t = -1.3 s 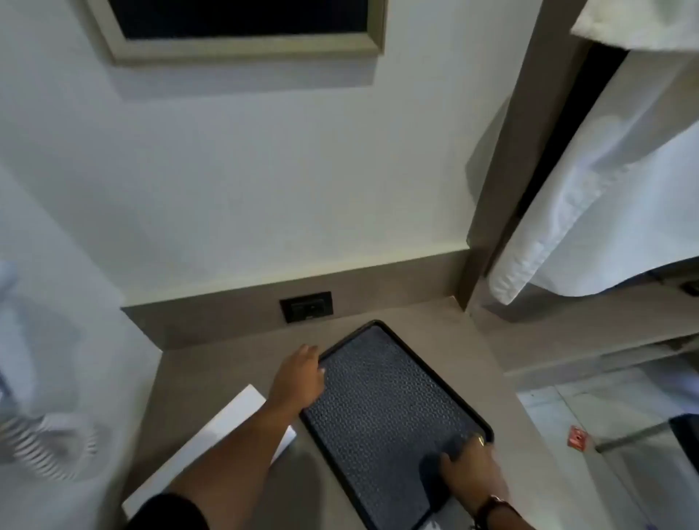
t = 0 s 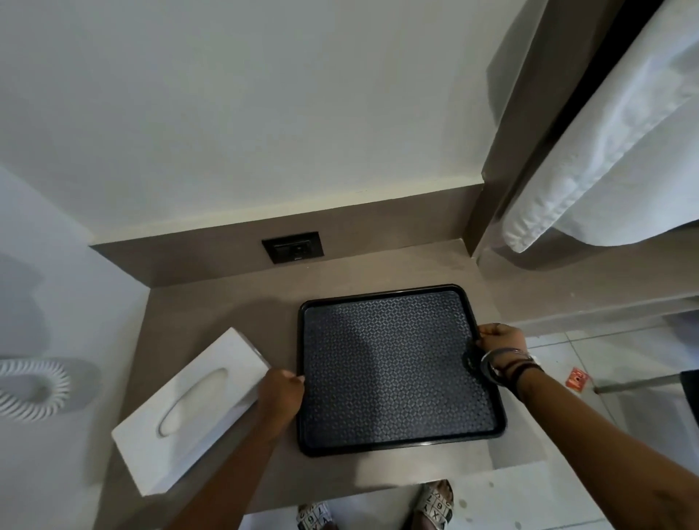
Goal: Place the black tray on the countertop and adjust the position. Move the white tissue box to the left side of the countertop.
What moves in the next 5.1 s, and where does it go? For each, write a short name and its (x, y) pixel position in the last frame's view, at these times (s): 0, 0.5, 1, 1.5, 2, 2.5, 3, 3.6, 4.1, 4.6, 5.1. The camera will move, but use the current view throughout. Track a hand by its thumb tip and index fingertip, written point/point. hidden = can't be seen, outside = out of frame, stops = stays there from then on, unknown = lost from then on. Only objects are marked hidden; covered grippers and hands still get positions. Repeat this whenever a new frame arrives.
black textured tray: (395, 368) (394, 377) (389, 376) (392, 375) (387, 353) (377, 319) (375, 307) stops
white tissue box: (194, 409) (194, 409) (194, 409) (194, 409) (194, 409) (194, 409) (194, 409) (194, 409) (193, 406) (191, 400) (168, 344)
left hand: (300, 380)/(294, 397) (301, 396)/(297, 413) (334, 406)/(306, 395) (396, 489)/(367, 435) (393, 457)/(363, 406) (380, 405)/(355, 364) (375, 390)/(352, 350) (276, 389)/(238, 343) (233, 426)/(204, 347) (229, 414)/(192, 345) (202, 335)/(137, 313)
right hand: (477, 347)/(473, 338) (475, 349)/(467, 342) (448, 388)/(461, 365) (423, 487)/(435, 436) (404, 442)/(417, 398) (394, 392)/(406, 357) (392, 376)/(402, 340) (368, 423)/(406, 391) (356, 412)/(397, 385) stops

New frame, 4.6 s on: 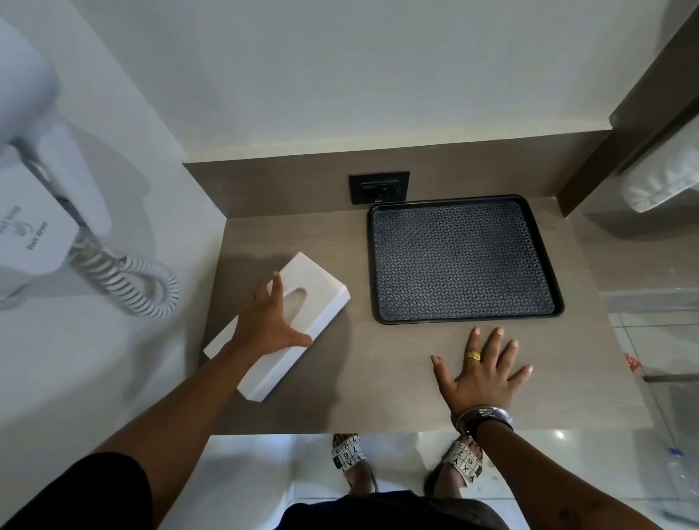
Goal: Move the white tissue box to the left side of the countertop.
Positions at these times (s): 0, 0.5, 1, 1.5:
white tissue box: (277, 325) (252, 271) (250, 269) (242, 261)
left hand: (313, 342)/(278, 273) (285, 265)/(224, 237) (310, 292)/(273, 250) (298, 291)/(270, 255)

